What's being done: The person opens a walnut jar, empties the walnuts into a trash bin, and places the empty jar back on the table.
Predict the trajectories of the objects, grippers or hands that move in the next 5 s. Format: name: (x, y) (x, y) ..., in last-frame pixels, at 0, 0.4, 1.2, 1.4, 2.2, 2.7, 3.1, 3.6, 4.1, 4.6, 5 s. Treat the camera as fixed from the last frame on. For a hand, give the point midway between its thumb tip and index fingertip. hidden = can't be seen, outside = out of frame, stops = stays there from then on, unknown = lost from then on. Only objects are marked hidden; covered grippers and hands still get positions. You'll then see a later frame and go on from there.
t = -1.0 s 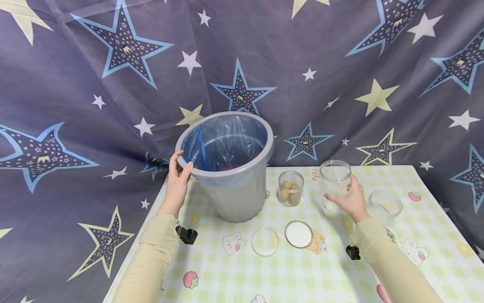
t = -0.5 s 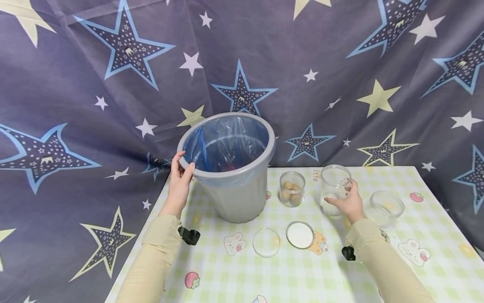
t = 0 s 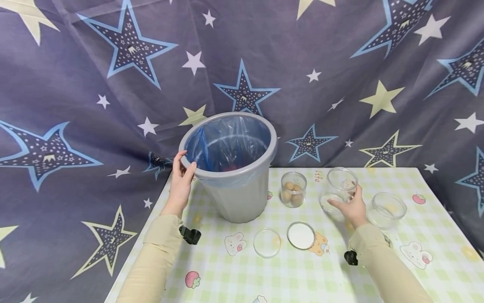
clear walnut jar: (293, 190) (293, 190) (293, 190) (293, 190) (293, 190) (293, 191) (293, 191) (295, 192) (299, 190) (303, 194) (314, 202)
clear walnut jar lid: (293, 181) (293, 181) (293, 181) (293, 181) (293, 181) (293, 183) (294, 183) (295, 184) (298, 183) (302, 188) (312, 199)
walnuts: (293, 194) (293, 194) (293, 194) (293, 194) (293, 194) (292, 191) (292, 191) (295, 191) (299, 190) (304, 195) (315, 204)
right hand: (335, 190) (336, 193) (328, 213) (317, 216) (296, 191) (289, 190) (288, 190) (290, 189) (291, 189) (297, 193) (309, 202)

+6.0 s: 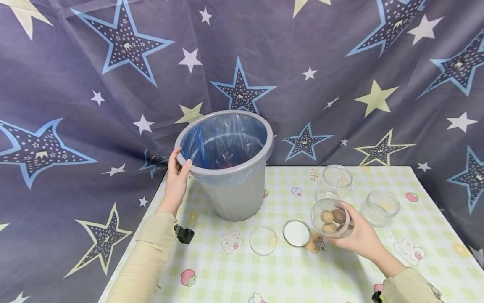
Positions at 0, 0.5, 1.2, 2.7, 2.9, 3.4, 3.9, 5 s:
clear walnut jar: (331, 219) (332, 219) (325, 220) (294, 222) (293, 223) (290, 222) (287, 224) (285, 225)
clear walnut jar lid: (328, 216) (329, 217) (321, 217) (286, 219) (285, 219) (281, 218) (279, 220) (278, 221)
walnuts: (333, 221) (334, 220) (328, 222) (295, 224) (294, 224) (291, 225) (289, 228) (288, 228)
left hand: (181, 154) (178, 154) (179, 158) (290, 223) (288, 223) (285, 221) (283, 222) (281, 220)
right hand: (324, 220) (326, 219) (319, 221) (283, 221) (282, 224) (279, 221) stops

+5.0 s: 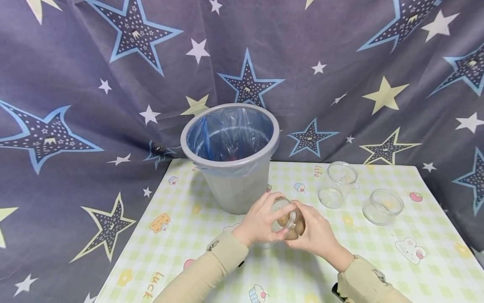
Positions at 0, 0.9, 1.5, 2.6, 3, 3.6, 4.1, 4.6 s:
clear walnut jar: (290, 220) (292, 218) (294, 218) (295, 220) (295, 221) (297, 219) stops
walnuts: (292, 223) (295, 220) (296, 220) (297, 223) (297, 223) (298, 222) (298, 222) (302, 222)

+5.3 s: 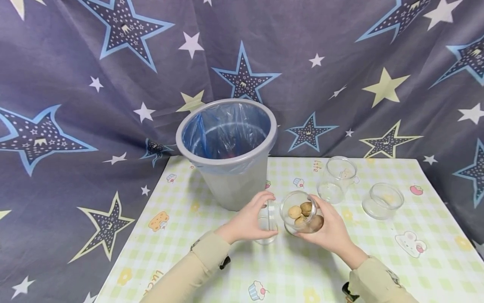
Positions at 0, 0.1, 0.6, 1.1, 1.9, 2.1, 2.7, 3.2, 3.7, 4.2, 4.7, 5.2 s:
clear walnut jar: (301, 213) (302, 213) (308, 213) (313, 213) stops
clear walnut jar lid: (269, 217) (263, 218) (247, 219) (238, 224) (235, 231) (234, 232) (229, 235) stops
walnuts: (304, 216) (305, 216) (310, 215) (315, 215) stops
left hand: (270, 214) (265, 214) (249, 215) (237, 222) (235, 228) (232, 228) (222, 231) (223, 234) (223, 234) (223, 234) (213, 210) (188, 181)
right hand: (296, 215) (297, 214) (302, 214) (306, 214) stops

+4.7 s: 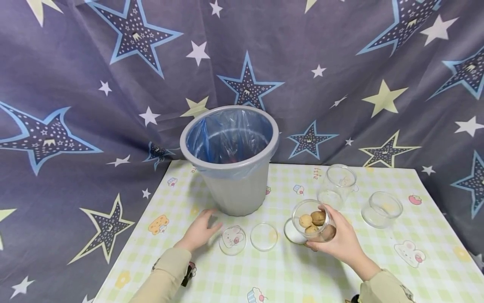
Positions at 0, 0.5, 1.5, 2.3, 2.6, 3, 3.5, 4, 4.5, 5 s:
clear walnut jar: (313, 221) (313, 221) (314, 220) (317, 198) (311, 174) (294, 142) (275, 131) (269, 133) (263, 132) (262, 132)
walnuts: (315, 224) (315, 224) (315, 223) (318, 202) (312, 178) (297, 148) (280, 133) (272, 139) (263, 136) (264, 136)
left hand: (214, 215) (190, 185) (187, 142) (189, 146) stops
right hand: (307, 222) (307, 222) (308, 222) (311, 199) (305, 177) (288, 146) (273, 131) (267, 131) (263, 128) (261, 126)

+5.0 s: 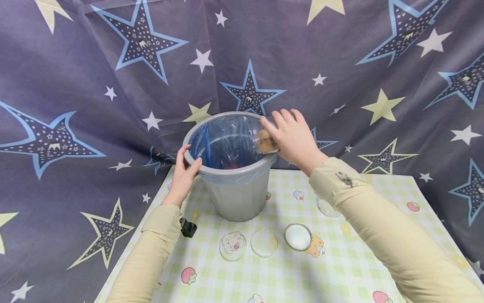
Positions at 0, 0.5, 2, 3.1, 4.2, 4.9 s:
clear walnut jar: (265, 138) (263, 137) (264, 136) (277, 131) (306, 156) (306, 182)
right hand: (264, 132) (262, 127) (264, 126) (275, 129) (301, 152) (302, 180)

